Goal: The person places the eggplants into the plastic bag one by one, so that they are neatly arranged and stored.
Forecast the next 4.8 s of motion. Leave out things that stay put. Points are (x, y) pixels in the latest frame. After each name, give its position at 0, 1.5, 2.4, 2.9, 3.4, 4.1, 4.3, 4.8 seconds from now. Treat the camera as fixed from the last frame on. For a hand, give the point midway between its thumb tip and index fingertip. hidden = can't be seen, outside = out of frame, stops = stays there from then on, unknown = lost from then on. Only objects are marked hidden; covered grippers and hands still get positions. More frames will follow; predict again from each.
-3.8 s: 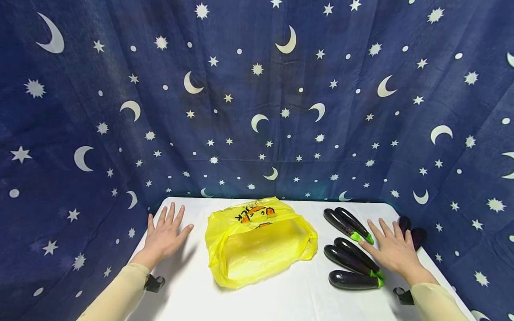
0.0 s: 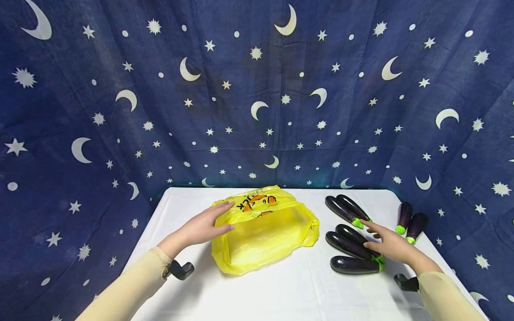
dark purple eggplant: (357, 240) (357, 240) (357, 240) (357, 240) (356, 238) (357, 236) (359, 230) (347, 213)
left hand: (234, 216) (235, 201) (237, 210) (234, 208) stops
right hand: (365, 234) (367, 240) (367, 240) (367, 241) (367, 241) (367, 239) (367, 232) (356, 214)

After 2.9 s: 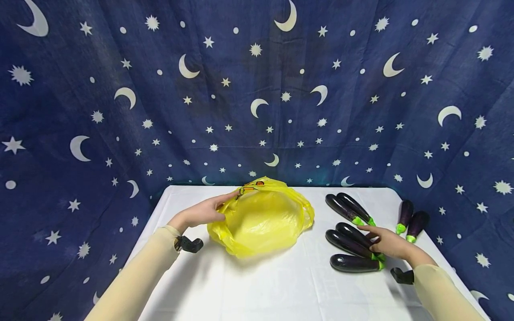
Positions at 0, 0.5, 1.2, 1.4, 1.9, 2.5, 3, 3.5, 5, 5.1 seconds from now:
dark purple eggplant: (357, 238) (356, 237) (357, 235) (359, 229) (347, 211) (314, 211) (279, 225) (247, 223) (227, 230) (227, 230)
right hand: (368, 239) (367, 240) (367, 237) (367, 231) (356, 213) (324, 213) (286, 225) (251, 223) (229, 232) (228, 232)

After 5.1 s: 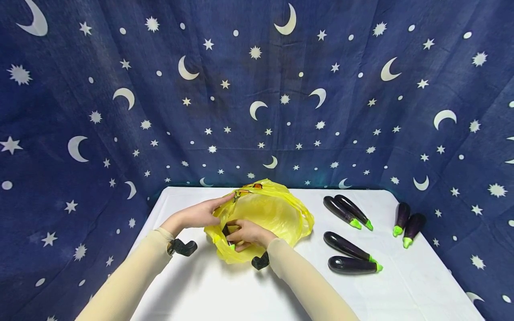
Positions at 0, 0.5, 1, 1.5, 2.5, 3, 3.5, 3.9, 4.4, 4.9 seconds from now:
right hand: (227, 234) (226, 235) (237, 232) (257, 233) (335, 228) (347, 240) (354, 242) (354, 244) stops

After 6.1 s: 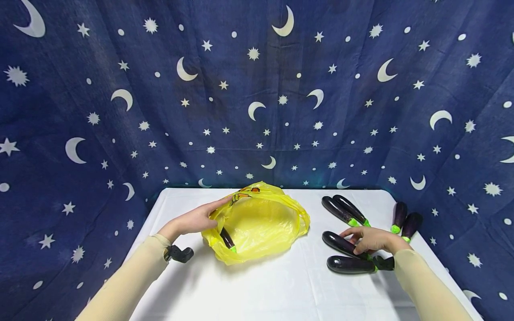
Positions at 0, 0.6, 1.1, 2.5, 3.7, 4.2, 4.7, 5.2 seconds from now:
dark purple eggplant: (346, 246) (346, 246) (346, 246) (330, 227) (271, 227) (245, 228) (237, 228) (233, 230)
right hand: (351, 247) (352, 247) (352, 248) (334, 225) (273, 224) (246, 224) (235, 222) (231, 222)

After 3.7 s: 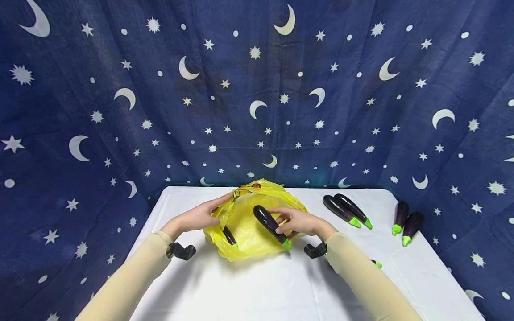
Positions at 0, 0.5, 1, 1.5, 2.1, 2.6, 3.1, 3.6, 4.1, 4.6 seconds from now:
dark purple eggplant: (271, 226) (246, 226) (238, 226) (234, 228) stops
right hand: (274, 223) (247, 222) (236, 220) (233, 221) (231, 225) (230, 225) (234, 223) (245, 226) (269, 229) (309, 229)

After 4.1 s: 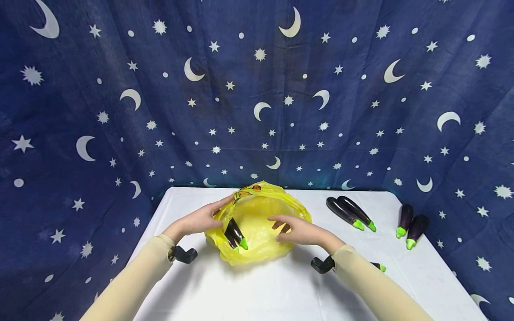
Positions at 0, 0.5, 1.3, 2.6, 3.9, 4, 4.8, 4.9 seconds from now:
dark purple eggplant: (375, 266) (375, 266) (375, 266) (359, 266) (357, 262) (356, 260) (356, 253) (357, 254)
right hand: (273, 230) (313, 230) (343, 252) (362, 267) (361, 265) (360, 263) (362, 258) (362, 258)

